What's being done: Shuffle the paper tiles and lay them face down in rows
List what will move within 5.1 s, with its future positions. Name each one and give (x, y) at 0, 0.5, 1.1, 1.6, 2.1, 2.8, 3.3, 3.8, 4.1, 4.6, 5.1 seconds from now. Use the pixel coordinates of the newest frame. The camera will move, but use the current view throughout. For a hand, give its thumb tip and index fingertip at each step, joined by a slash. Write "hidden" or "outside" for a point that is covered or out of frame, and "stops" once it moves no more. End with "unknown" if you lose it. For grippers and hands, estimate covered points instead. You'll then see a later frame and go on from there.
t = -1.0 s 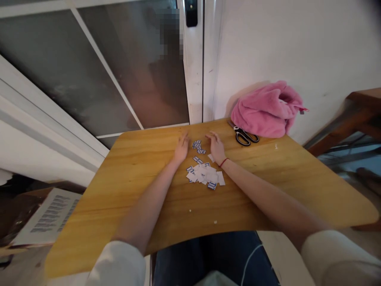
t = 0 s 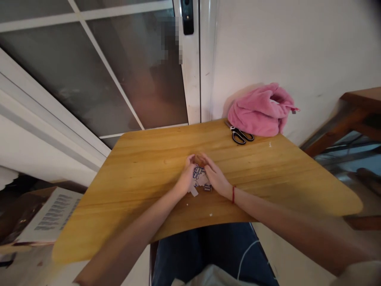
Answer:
pile of paper tiles: (200, 178) (198, 178) (196, 174) (197, 175) (196, 172) (193, 174) (195, 173) (200, 174) (200, 175) stops
left hand: (193, 162)/(194, 153) (194, 194)/(191, 163) (197, 182)/(194, 166) (198, 182)/(198, 171) (195, 171)/(197, 163) (184, 190)/(183, 182) (189, 176)/(184, 177) (193, 173)/(193, 168) (191, 172)/(191, 171) (188, 170)/(189, 171) (194, 181)/(194, 174)
right hand: (205, 166)/(200, 152) (202, 194)/(197, 163) (201, 183)/(193, 164) (200, 182)/(197, 172) (195, 173)/(191, 164) (200, 175)/(199, 162) (199, 175)/(196, 168) (201, 164)/(205, 164) (208, 159)/(206, 159) (209, 160)/(205, 158) (210, 166)/(210, 160)

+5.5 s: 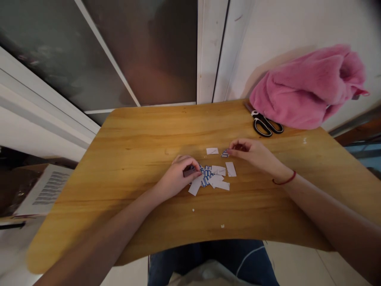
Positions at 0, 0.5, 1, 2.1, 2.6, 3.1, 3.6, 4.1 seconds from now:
pile of paper tiles: (209, 175) (205, 175) (198, 174) (202, 177) (206, 177) (209, 175) (206, 176) (204, 176)
left hand: (201, 172)/(198, 173) (191, 166)/(188, 165) (186, 160)/(185, 163) (203, 177)/(200, 176) (197, 187)/(196, 191) (199, 196)/(197, 198) (200, 184)/(197, 181) (196, 179)/(199, 170)
right hand: (226, 151)/(229, 152) (215, 168)/(216, 165) (204, 184)/(207, 177) (205, 177)/(203, 169) (207, 172)/(210, 171) (219, 157)/(221, 160) (216, 164)/(217, 164) (206, 176)/(207, 165)

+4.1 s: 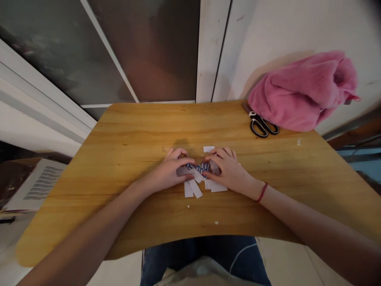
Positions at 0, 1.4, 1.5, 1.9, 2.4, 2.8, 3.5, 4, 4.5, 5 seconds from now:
left hand: (193, 176)/(196, 168) (193, 166)/(191, 161) (193, 166)/(191, 160) (191, 165)/(191, 160) (190, 166)/(188, 163) (190, 167)/(189, 163) (188, 161)/(185, 155) (181, 153)/(186, 151) (185, 157)/(191, 154) (185, 163)/(194, 152)
right hand: (203, 173)/(204, 163) (205, 170)/(209, 167) (205, 169)/(210, 166) (206, 164)/(212, 163) (208, 159)/(215, 159) (211, 154)/(218, 154) (214, 152)/(220, 153) (222, 147)/(221, 150) (216, 155)/(216, 154) (209, 162)/(206, 157)

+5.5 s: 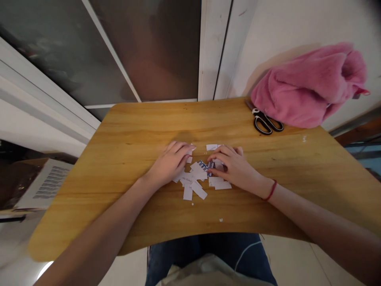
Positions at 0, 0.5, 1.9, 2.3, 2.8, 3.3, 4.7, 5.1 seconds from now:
pile of paper tiles: (202, 172) (204, 173) (202, 178) (200, 177) (202, 172) (203, 170) (205, 159) (209, 169)
left hand: (190, 156)/(196, 150) (201, 168)/(200, 166) (198, 176)/(197, 176) (193, 156)/(192, 157) (192, 173)/(196, 158) (213, 188)/(209, 147) (213, 166)/(205, 138) (214, 183)/(218, 160)
right hand: (208, 171)/(209, 162) (209, 176)/(213, 167) (205, 180)/(206, 172) (206, 177)/(208, 175) (230, 146)/(228, 132) (206, 161)/(200, 148) (205, 138)/(200, 126) (237, 133)/(228, 129)

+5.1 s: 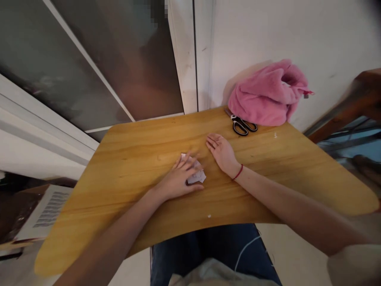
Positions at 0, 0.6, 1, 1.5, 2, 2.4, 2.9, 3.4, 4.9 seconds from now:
pile of paper tiles: (196, 172) (200, 175) (200, 177) (207, 188) (208, 192) (207, 195) (198, 190) (198, 191) (195, 185)
left hand: (202, 184)/(205, 164) (212, 187)/(215, 171) (206, 173)/(199, 158) (215, 184)/(207, 176) (213, 183)/(207, 178) (213, 183)/(207, 179) (193, 167)/(195, 164) (191, 183)/(193, 180) (192, 181)/(191, 178)
right hand: (216, 138)/(210, 135) (210, 141)/(205, 141) (211, 142)/(207, 143) (210, 142)/(205, 145) (209, 143)/(206, 145) (209, 144)/(206, 145) (208, 145)/(205, 146) (204, 148)/(202, 150) (198, 186)/(197, 180)

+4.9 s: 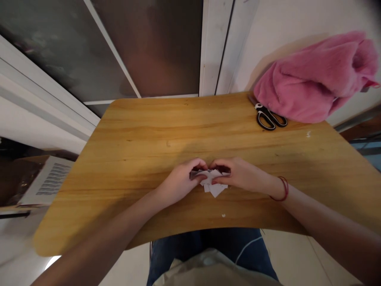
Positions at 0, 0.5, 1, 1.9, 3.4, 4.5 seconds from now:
pile of paper tiles: (210, 180) (207, 166) (213, 152) (207, 158) (205, 159) (195, 148)
left hand: (206, 175)/(206, 172) (204, 163)/(199, 159) (196, 154)/(192, 151) (203, 156)/(205, 154) (197, 153)/(209, 151) (197, 149)/(200, 142)
right hand: (212, 181)/(210, 173) (208, 167)/(208, 164) (217, 149)/(217, 149) (209, 156)/(210, 150) (206, 156)/(206, 153) (208, 160)/(204, 147)

